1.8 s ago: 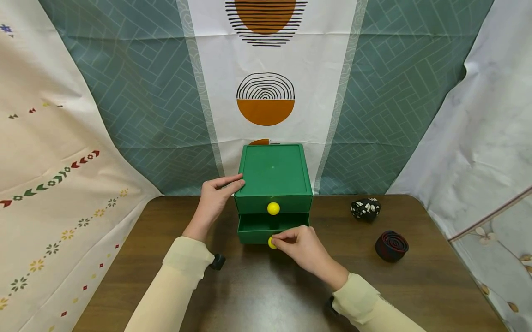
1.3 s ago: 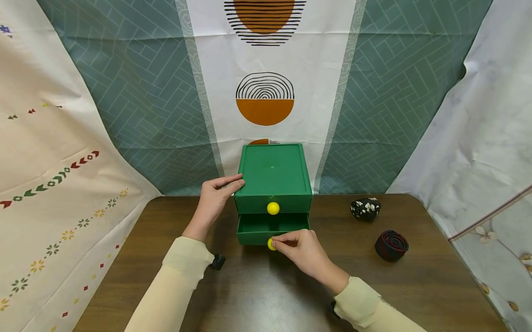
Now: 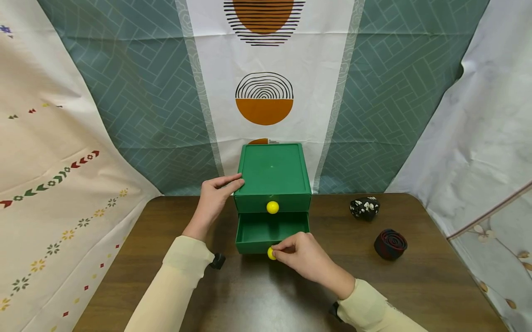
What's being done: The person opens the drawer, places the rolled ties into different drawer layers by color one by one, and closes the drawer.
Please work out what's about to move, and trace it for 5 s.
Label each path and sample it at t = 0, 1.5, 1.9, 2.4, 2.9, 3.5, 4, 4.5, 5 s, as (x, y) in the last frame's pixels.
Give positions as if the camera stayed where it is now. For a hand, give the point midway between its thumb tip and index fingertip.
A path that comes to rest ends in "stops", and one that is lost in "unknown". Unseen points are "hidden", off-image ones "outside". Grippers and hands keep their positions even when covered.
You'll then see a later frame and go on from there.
rolled black floral tie: (364, 207) (364, 207) (359, 208) (354, 207) (347, 208) (342, 216) (343, 206) (338, 175) (326, 169)
right hand: (269, 254) (368, 189) (371, 206) (361, 202) (346, 210) (341, 215) (340, 206) (336, 172) (324, 167)

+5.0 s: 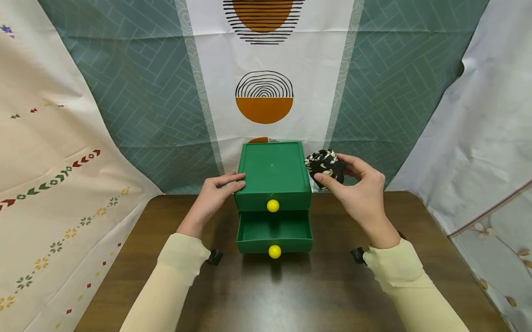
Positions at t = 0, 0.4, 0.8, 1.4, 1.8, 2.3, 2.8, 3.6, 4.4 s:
rolled black floral tie: (325, 168) (302, 191) (292, 205) (282, 223) (277, 225) (275, 228) (273, 227) (270, 231) (268, 228)
right hand: (324, 166) (299, 196) (287, 205) (278, 225) (275, 227) (273, 234) (270, 233) (278, 225) (276, 245)

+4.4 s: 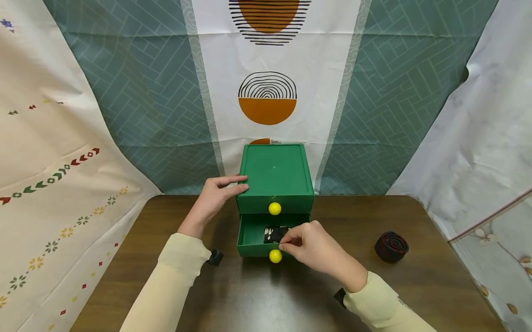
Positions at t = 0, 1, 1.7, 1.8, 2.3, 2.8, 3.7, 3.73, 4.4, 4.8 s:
green drawer with yellow knob: (274, 245) (274, 246) (274, 246) (274, 245) (274, 241) (273, 238) (273, 232) (274, 232) (274, 228) (273, 226)
right hand: (278, 247) (269, 257) (270, 259) (269, 258) (270, 252) (269, 249) (270, 241) (270, 241) (270, 235) (271, 232)

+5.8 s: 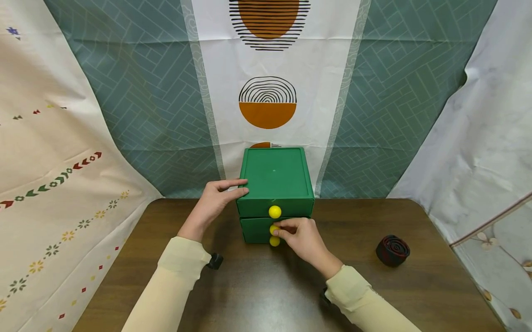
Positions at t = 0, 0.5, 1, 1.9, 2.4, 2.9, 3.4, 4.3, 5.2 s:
right hand: (271, 231) (270, 229) (271, 229) (274, 232) (273, 246) stops

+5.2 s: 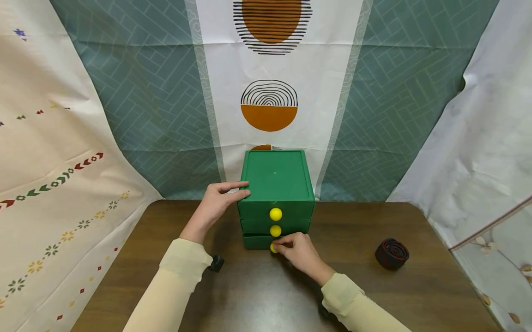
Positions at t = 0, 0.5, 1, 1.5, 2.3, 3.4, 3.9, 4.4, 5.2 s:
green drawer with yellow knob: (274, 242) (274, 244) (274, 246) (274, 247) (274, 252) (275, 256) stops
right hand: (270, 246) (270, 250) (270, 252) (270, 256) (272, 264) (272, 275) (272, 280) (274, 281) (348, 224)

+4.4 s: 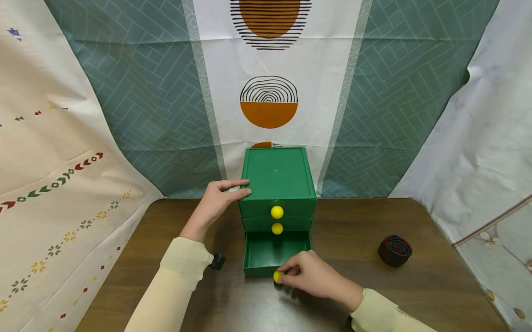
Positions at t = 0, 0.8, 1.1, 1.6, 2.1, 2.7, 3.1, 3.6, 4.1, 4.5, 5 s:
rolled navy and red striped tie: (395, 251) (395, 251) (395, 251) (389, 256) (378, 247) (342, 227) (339, 228) (343, 231) (337, 232) (326, 232) (314, 241)
right hand: (276, 279) (350, 221) (367, 231) (385, 245) (376, 245) (339, 226) (337, 226) (341, 234) (334, 235) (323, 236) (309, 245)

